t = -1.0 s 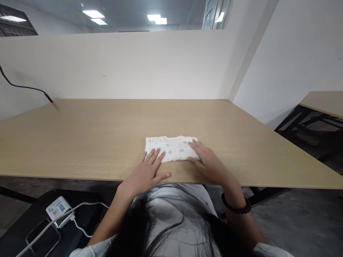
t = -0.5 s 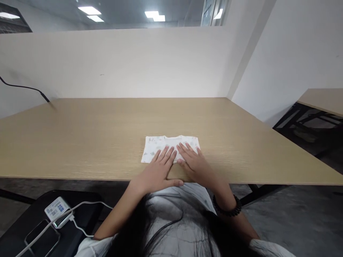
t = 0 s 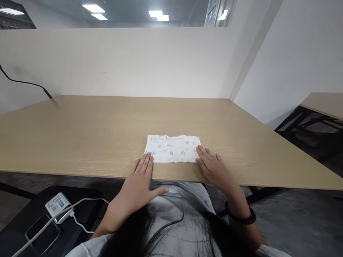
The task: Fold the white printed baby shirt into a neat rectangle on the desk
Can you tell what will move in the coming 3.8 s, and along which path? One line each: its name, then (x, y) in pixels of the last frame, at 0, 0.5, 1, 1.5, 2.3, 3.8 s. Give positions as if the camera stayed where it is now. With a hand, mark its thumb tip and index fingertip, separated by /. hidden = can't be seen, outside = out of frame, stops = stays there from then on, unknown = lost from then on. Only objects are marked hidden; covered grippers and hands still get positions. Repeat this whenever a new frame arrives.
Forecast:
white printed baby shirt: (173, 149) (175, 153) (179, 184) (180, 229) (183, 198) (169, 200)
left hand: (167, 189)/(154, 157) (160, 187)/(157, 163) (140, 198)/(149, 201) (182, 211)/(180, 219) unknown
right hand: (198, 159)/(196, 149) (200, 186)/(197, 165) (220, 195)/(222, 195) (186, 223)/(180, 222) (258, 209)/(242, 203) (181, 206)/(181, 205)

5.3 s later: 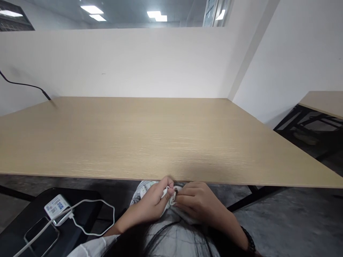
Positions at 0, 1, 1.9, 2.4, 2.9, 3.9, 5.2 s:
white printed baby shirt: (169, 200) (171, 205) (183, 203) (168, 205) (167, 151) (169, 146) (169, 148)
left hand: (174, 188)/(172, 193) (149, 191)/(152, 189) (141, 189)/(154, 185) (104, 196)/(107, 193) (132, 111)/(128, 112) (164, 136)/(164, 127) (166, 134)/(167, 135)

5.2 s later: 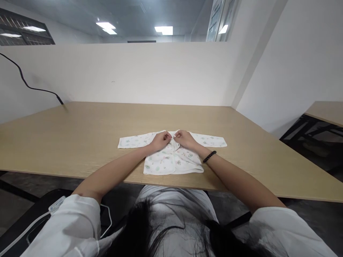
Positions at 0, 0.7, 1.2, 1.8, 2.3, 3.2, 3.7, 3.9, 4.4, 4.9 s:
left hand: (171, 140)/(171, 140) (171, 140)/(171, 141) (171, 139)/(171, 141) (170, 140)/(170, 140) (171, 144)/(170, 146) (174, 147)/(171, 148) (173, 147)/(170, 150) (173, 147)/(169, 149) stops
right hand: (175, 139)/(175, 139) (174, 140)/(174, 142) (173, 142)/(173, 141) (173, 139)/(174, 140) (176, 146)/(177, 147) (176, 147)/(174, 148) (176, 148)/(177, 149) (175, 148)/(180, 149) (171, 151)/(178, 149) (181, 164)/(185, 164)

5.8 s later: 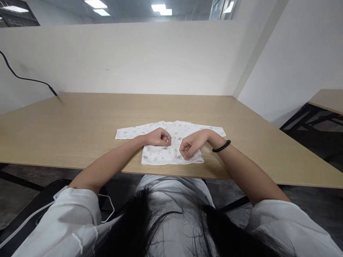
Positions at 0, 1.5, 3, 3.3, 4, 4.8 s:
left hand: (170, 146)/(170, 147) (171, 149)/(170, 148) (137, 129)/(132, 127) (132, 123)/(128, 122) (126, 152)/(121, 151) (120, 135)/(114, 133)
right hand: (187, 162)/(190, 158) (176, 149)/(176, 150) (207, 125)/(211, 125) unknown

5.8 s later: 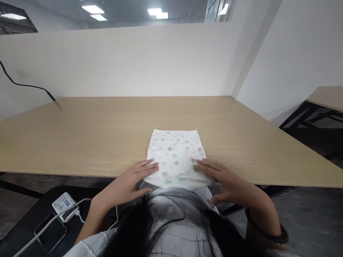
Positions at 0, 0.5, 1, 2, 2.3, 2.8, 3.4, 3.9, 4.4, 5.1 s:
white printed baby shirt: (176, 158) (177, 168) (175, 150) (178, 151) (177, 151) (177, 151) (176, 150) (176, 164) (180, 205) (186, 231)
left hand: (152, 190)/(161, 168) (148, 174)/(155, 173) (153, 154)/(149, 141) (155, 151)/(157, 149) (157, 152)/(157, 149) (161, 154)/(157, 145) (173, 185)/(169, 152) (148, 180)/(159, 175) (135, 220)/(148, 215) (174, 221)/(184, 219)
right hand: (205, 199)/(194, 166) (213, 172)/(207, 173) (200, 150)/(206, 141) (202, 156)/(202, 146) (202, 154)/(199, 150) (199, 152)/(197, 146) (187, 163)/(187, 148) (200, 183)/(194, 162) (226, 202)/(214, 202) (190, 224)/(188, 222)

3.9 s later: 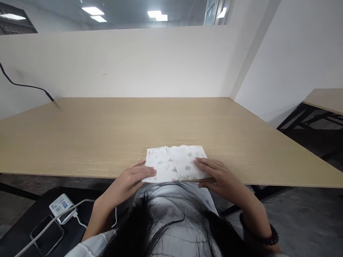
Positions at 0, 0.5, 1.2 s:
white printed baby shirt: (176, 164) (179, 206) (185, 231)
left hand: (147, 180)/(158, 176) (134, 220)/(147, 215) (174, 222)/(183, 219)
right hand: (199, 184)/(193, 163) (225, 202)/(213, 202) (189, 224)/(188, 223)

